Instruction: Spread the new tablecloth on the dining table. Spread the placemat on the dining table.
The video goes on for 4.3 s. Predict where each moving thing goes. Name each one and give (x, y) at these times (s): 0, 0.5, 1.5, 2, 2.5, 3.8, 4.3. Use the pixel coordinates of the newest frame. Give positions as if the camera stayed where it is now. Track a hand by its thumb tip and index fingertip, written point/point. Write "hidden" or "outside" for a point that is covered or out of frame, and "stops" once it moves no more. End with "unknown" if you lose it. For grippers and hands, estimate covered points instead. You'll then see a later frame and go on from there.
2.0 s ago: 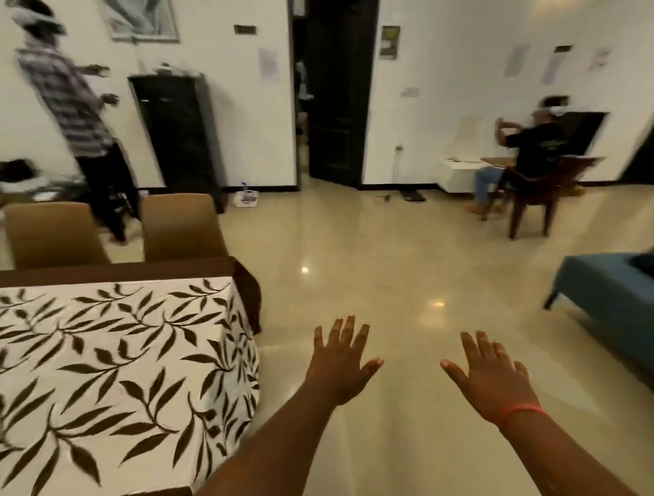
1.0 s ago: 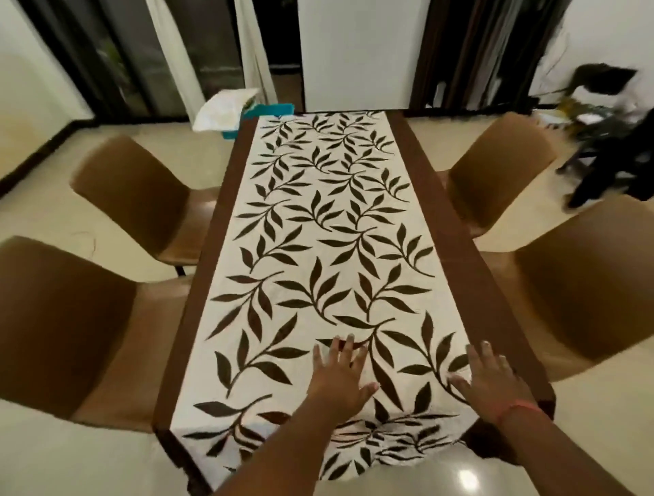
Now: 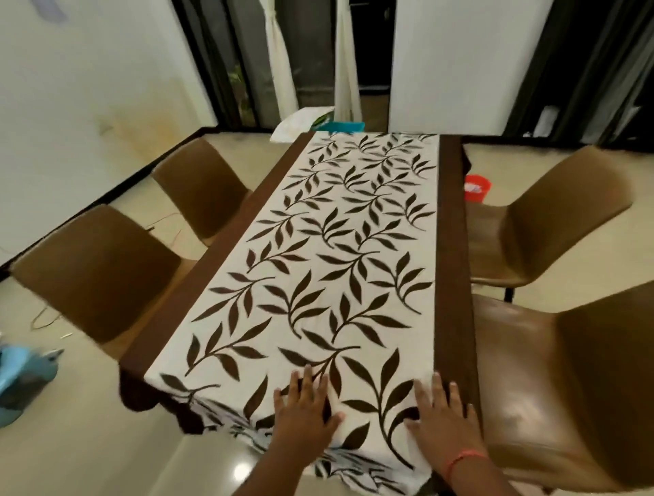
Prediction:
left hand: (343, 412)/(324, 373) (333, 395)/(320, 363) (36, 250)/(35, 228) outside (11, 163)/(17, 151) (235, 84)/(243, 80) (280, 104)/(281, 108)
right hand: (405, 418)/(417, 377) (402, 403)/(416, 367) (76, 246)/(103, 222) (12, 206)/(38, 192) (51, 155)/(79, 146) (252, 91)/(268, 91) (306, 115)/(316, 121)

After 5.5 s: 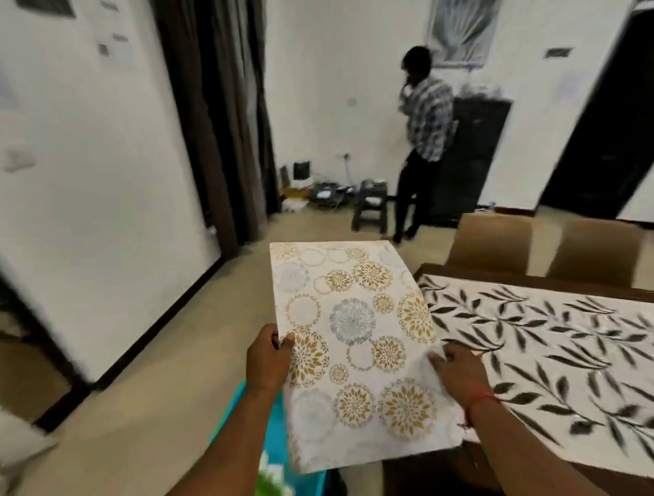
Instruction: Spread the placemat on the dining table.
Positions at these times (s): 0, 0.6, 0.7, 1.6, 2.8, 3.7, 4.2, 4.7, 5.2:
white placemat with gold floral circles: (360, 348) (550, 365) (557, 368) (586, 364) (606, 436) (578, 451) (579, 449) outside outside
left hand: (290, 336)/(278, 349) (490, 325)/(493, 324) (493, 326)/(501, 321) (521, 320)/(520, 318) (548, 358)/(547, 359) (532, 370)/(533, 357) (526, 374)/(520, 369) (559, 382)/(555, 387) outside
right hand: (428, 355)/(432, 362) outside/(651, 395) outside outside outside outside outside outside outside

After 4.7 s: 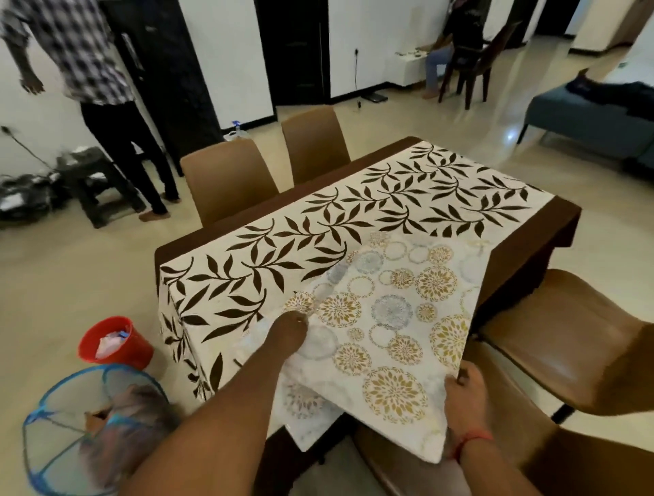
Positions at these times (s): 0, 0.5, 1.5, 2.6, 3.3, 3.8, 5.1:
white placemat with gold floral circles: (386, 332) (575, 361) outside outside (639, 126) (546, 138) (483, 198)
left hand: (301, 323)/(303, 326) (454, 359)/(451, 348) outside outside (614, 150)/(611, 148) (574, 163)/(567, 161) (535, 219)/(521, 222)
right hand: (451, 380)/(444, 369) outside outside outside outside (542, 126)/(530, 125) (457, 178)/(449, 184)

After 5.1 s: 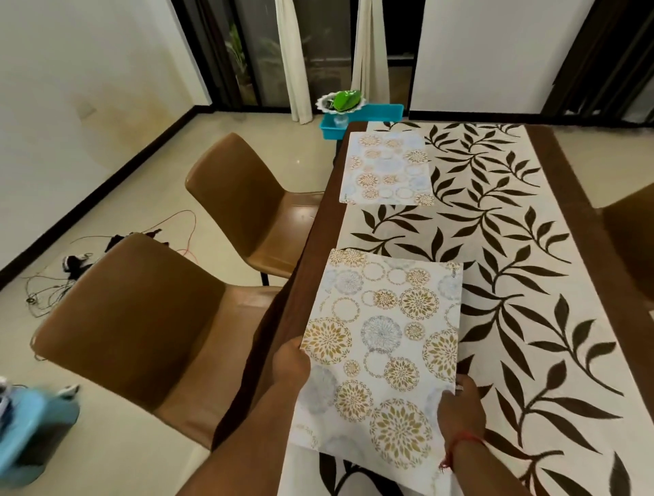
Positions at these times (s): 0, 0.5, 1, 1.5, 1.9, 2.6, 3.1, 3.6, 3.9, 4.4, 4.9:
white placemat with gold floral circles: (378, 358) (376, 354) (443, 357) (606, 389) (605, 400) outside outside hidden outside outside outside
left hand: (296, 353)/(311, 346) (294, 361)/(305, 352) (358, 345)/(365, 355) (515, 373)/(504, 381) (496, 387)/(488, 387) (569, 391)/(568, 388) outside outside outside outside outside
right hand: (450, 394)/(451, 377) (455, 386)/(453, 370) (534, 401)/(534, 377) outside outside outside outside unknown

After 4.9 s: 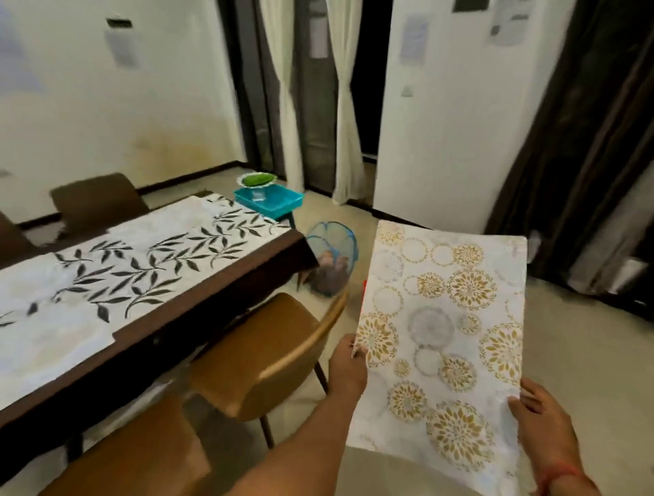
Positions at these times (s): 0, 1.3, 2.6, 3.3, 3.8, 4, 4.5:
white placemat with gold floral circles: (439, 348) (262, 220) (219, 249) stops
left hand: (363, 345)/(369, 341) (257, 240)/(256, 240) (237, 245)/(227, 250) (218, 219)/(201, 219) (217, 217)/(201, 220) (217, 218)/(201, 221) (233, 206)/(213, 216)
right hand: (511, 399)/(511, 378) (291, 197)/(284, 198) (215, 217)/(208, 220) (217, 208)/(208, 206) (217, 209)/(209, 207) (218, 210)/(210, 208) (223, 203)/(211, 198)

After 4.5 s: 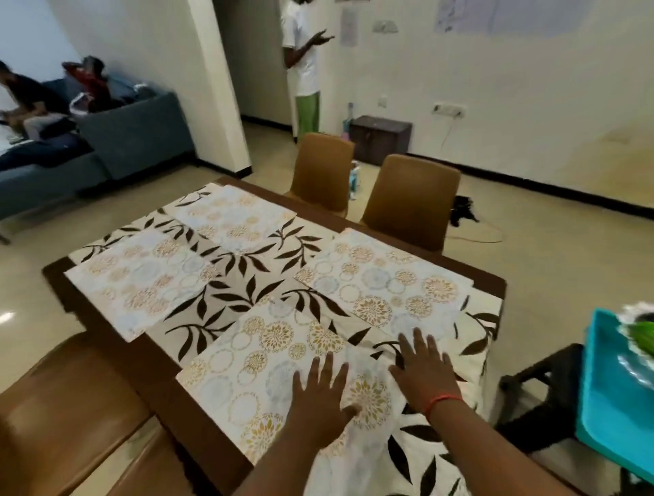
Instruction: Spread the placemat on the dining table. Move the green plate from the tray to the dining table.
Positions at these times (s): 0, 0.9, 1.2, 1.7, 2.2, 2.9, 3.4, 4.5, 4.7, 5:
green leaf-shaped plate: (644, 337) (644, 337) (644, 337) (644, 337) (644, 337) (644, 337) (644, 337) outside outside outside
left hand: (362, 398)/(346, 359) outside unknown

